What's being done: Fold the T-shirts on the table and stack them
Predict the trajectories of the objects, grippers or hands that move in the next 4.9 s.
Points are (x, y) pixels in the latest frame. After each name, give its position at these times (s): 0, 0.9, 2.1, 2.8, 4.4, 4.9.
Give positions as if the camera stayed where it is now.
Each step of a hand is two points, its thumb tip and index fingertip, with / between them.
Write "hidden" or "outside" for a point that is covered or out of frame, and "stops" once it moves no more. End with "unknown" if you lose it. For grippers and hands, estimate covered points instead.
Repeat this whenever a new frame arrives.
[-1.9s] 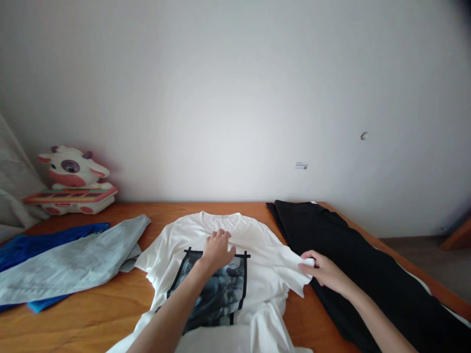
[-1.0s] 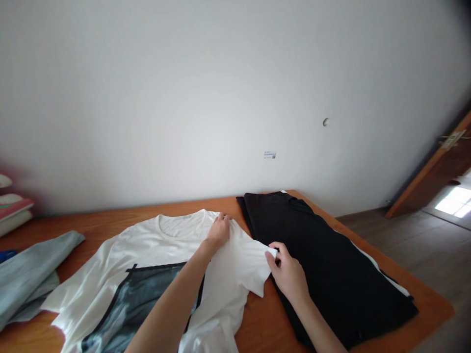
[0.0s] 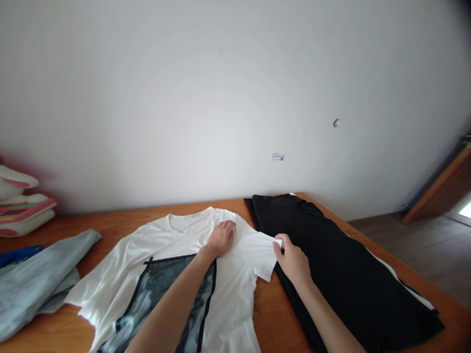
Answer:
white T-shirt with dark print: (175, 273) (176, 277) (173, 279) (178, 295) (169, 299) (167, 307)
left hand: (229, 232)/(236, 227) (222, 248)/(226, 245) (205, 262)/(214, 251) (196, 263)/(202, 254) outside outside
right hand: (277, 244)/(276, 241) (233, 277)/(228, 251) (258, 282)/(244, 272) (241, 281)/(247, 280) outside unknown

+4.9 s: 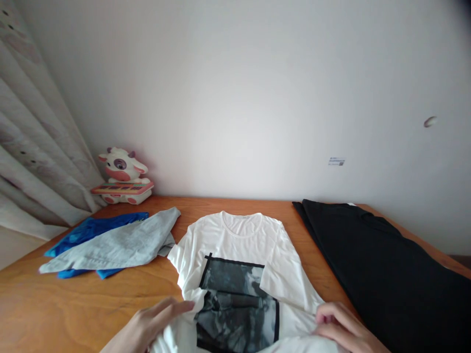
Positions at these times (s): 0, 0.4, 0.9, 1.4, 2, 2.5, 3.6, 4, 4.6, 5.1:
white T-shirt with dark print: (237, 275) (235, 278) (237, 283) (237, 281) (237, 288) (237, 282) (235, 282) (236, 282) stops
left hand: (163, 344)/(187, 312) (162, 260)/(172, 259) (192, 281)/(191, 280) (201, 279)/(200, 287) (244, 251)/(246, 239) (215, 228)/(209, 219) (220, 231)/(215, 221) (218, 227)/(217, 223) (228, 235)/(230, 253) (217, 225)/(218, 224)

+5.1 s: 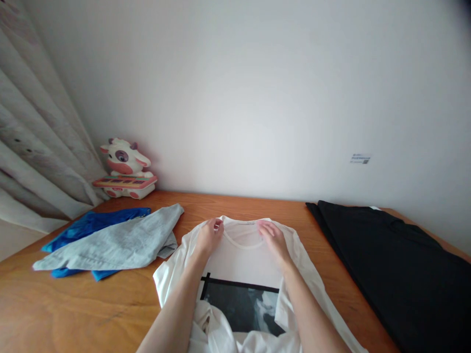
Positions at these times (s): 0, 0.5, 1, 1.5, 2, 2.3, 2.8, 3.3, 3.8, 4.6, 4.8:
white T-shirt with dark print: (241, 290) (241, 290) (242, 298) (236, 301) (237, 306) (238, 302) (238, 301) (237, 299) (239, 293) stops
left hand: (222, 225)/(224, 224) (219, 220)/(221, 217) (178, 258)/(169, 262) (165, 259)/(161, 268) (164, 250)/(157, 262) (150, 247)/(141, 252) (138, 280)/(138, 263) (154, 283)/(165, 269) (200, 244)/(199, 232) (145, 268)/(139, 273) (135, 292)/(118, 309)
right hand: (258, 223)/(258, 222) (248, 227)/(247, 228) (183, 313)/(195, 289) outside (190, 287)/(196, 261) (195, 288)/(205, 257) (186, 301)/(190, 291) outside (197, 286)/(204, 260) (183, 305)/(184, 298) outside

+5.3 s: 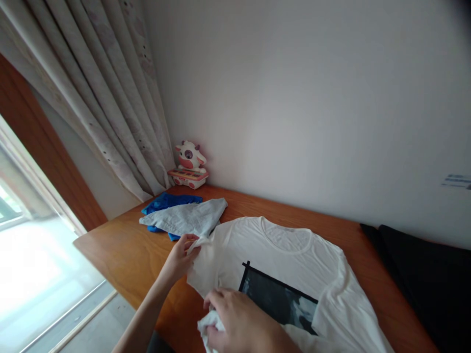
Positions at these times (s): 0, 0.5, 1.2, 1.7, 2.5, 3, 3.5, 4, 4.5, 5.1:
left hand: (204, 245)/(198, 241) (238, 302)/(242, 274) (231, 289)/(241, 286) (239, 302)/(242, 304) (253, 233)/(247, 223) (249, 234)/(248, 225) (255, 272)/(257, 256) (253, 294)/(255, 254) (249, 286)/(251, 251) (246, 241)/(246, 233)
right hand: (208, 333)/(204, 312) (255, 240)/(245, 246) (255, 242)/(252, 236) (264, 264)/(264, 260) (270, 256)/(272, 251) (248, 268)/(257, 248) (263, 263)/(258, 249) (271, 260)/(276, 263) (275, 260)/(277, 261) (257, 270)/(256, 262)

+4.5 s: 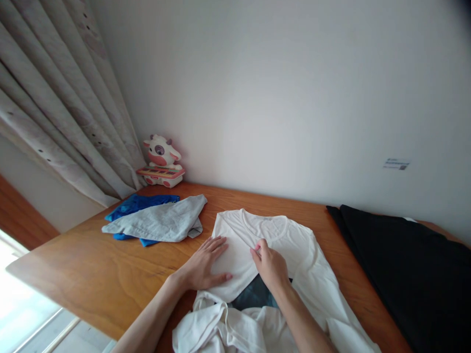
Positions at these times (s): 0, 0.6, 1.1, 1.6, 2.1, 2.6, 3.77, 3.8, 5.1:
white T-shirt with dark print: (258, 285) (257, 282) (257, 279) (257, 278) (259, 277) (258, 279) (259, 275) (259, 275) (263, 277)
left hand: (229, 280)/(230, 246) (225, 236)/(226, 228) (230, 230)/(229, 220) (239, 230)/(234, 218) (243, 221)/(242, 212) (233, 236)/(238, 228) (221, 223)/(222, 221) (220, 222)/(220, 220) (317, 268)/(323, 267)
right hand: (254, 250)/(256, 251) (237, 264)/(235, 256) (238, 262)/(236, 251) (238, 262)/(235, 251) (238, 263)/(236, 253) (243, 253)/(239, 256) (298, 232)/(295, 235) (305, 233)/(302, 235) (323, 238)/(316, 238)

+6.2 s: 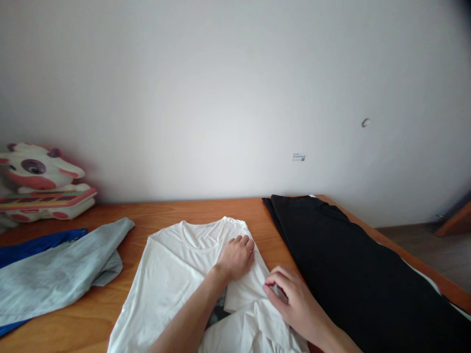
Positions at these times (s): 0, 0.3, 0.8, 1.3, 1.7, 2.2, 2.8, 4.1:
left hand: (252, 253)/(252, 252) (238, 317)/(238, 297) (231, 307)/(237, 306) (219, 303)/(226, 302) (260, 267)/(257, 267) (257, 249)/(246, 232) (233, 251)/(230, 233) (154, 242)/(154, 242)
right hand: (266, 286)/(266, 290) (282, 346)/(287, 347) (285, 325)/(285, 328) (292, 322)/(286, 327) (277, 311)/(267, 301) (264, 324)/(258, 288) (262, 325)/(259, 291) (246, 225)/(247, 226)

